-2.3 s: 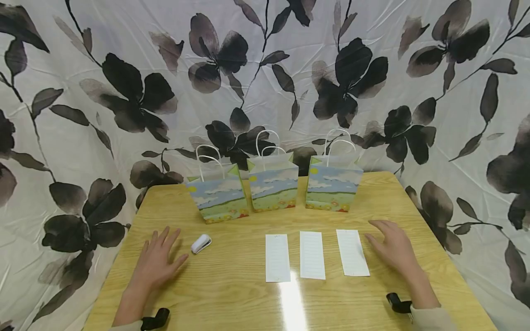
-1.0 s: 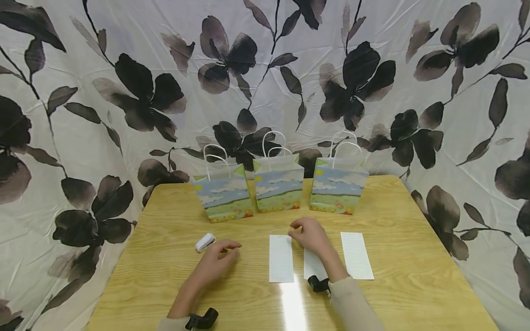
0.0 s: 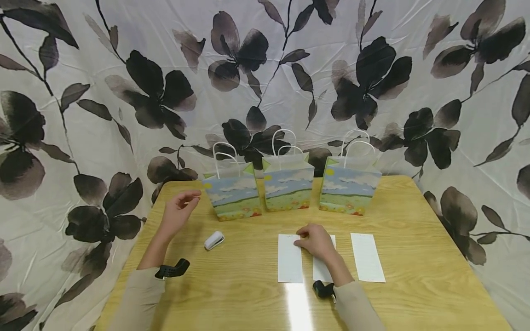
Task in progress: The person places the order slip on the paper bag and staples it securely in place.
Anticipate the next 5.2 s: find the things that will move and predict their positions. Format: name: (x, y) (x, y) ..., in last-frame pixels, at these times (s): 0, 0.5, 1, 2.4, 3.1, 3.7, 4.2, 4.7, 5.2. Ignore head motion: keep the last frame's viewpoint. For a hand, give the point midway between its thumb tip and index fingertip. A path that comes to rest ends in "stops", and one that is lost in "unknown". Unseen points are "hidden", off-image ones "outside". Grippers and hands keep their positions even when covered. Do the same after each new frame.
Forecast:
white order slip: (290, 258) (289, 257) (286, 254) (244, 205) (235, 195) (237, 196) (231, 197) stops
left hand: (193, 196) (199, 176) (208, 174) (210, 182) (213, 181) (220, 182) (215, 182) stops
right hand: (286, 238) (287, 238) (278, 230) (239, 187) (233, 181) (234, 178) stops

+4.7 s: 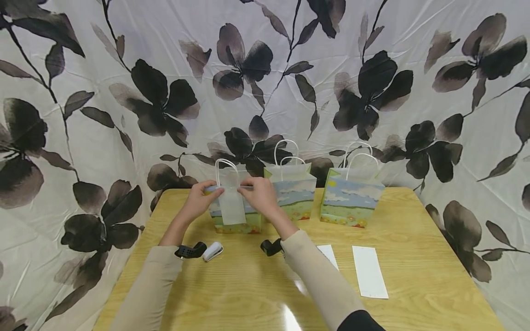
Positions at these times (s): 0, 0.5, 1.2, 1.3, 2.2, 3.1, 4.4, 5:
small white stapler: (213, 251) (213, 251) (213, 251) (213, 251) (213, 251) (211, 249) (204, 210) (215, 186)
left hand: (216, 189) (217, 187) (213, 185) (202, 184) (197, 238) (210, 246) (202, 207) (215, 185)

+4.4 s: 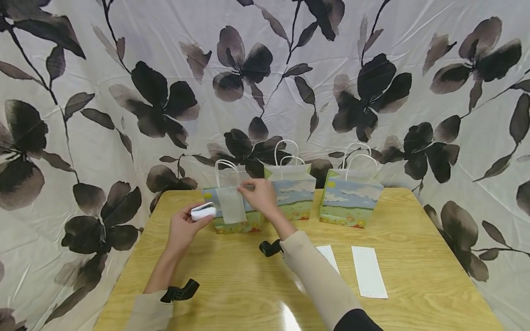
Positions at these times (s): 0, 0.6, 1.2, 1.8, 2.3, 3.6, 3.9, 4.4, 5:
small white stapler: (204, 211) (215, 187) (226, 186) (227, 183) (227, 183) (231, 185) (228, 187) (229, 183) (228, 180)
left hand: (202, 208) (215, 186) (225, 186) (226, 185) (227, 185) (231, 187) (229, 188) (230, 186) (228, 183)

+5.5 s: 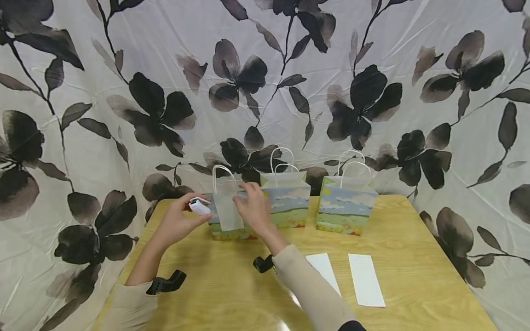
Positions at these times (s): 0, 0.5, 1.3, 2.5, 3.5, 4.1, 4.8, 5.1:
small white stapler: (200, 207) (198, 234) (200, 254) (204, 266) (206, 269) hidden hidden hidden
white order slip: (325, 272) (325, 272) (325, 272) (326, 280) (324, 278) (313, 265) (293, 223) (291, 214)
left hand: (204, 207) (201, 228) (201, 248) (205, 259) (193, 254) (230, 247) (260, 204) (264, 186)
right hand: (229, 191) (236, 189) (293, 216) (316, 255) (316, 258) (308, 242) (290, 213) (286, 203)

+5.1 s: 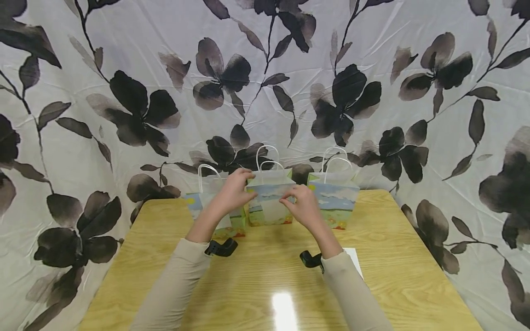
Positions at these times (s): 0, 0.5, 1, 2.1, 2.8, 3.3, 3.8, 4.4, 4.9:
white order slip: (274, 210) (270, 200) (268, 200) (267, 202) stops
left hand: (249, 184) (249, 176) (253, 182) (251, 185) (254, 188) (252, 188) (252, 188) (246, 190) (219, 233)
right hand: (272, 200) (272, 189) (270, 186) (269, 184) (265, 186) stops

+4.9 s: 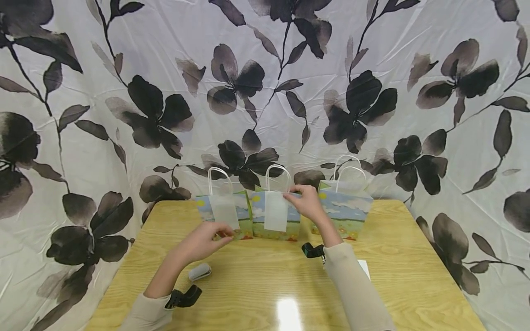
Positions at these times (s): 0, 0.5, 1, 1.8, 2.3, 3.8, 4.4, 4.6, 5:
small white stapler: (200, 272) (200, 272) (199, 270) (207, 261) (219, 242) (275, 184) (277, 184) stops
left hand: (228, 237) (209, 254) (203, 263) (201, 250) (221, 239) (271, 184) (273, 188) stops

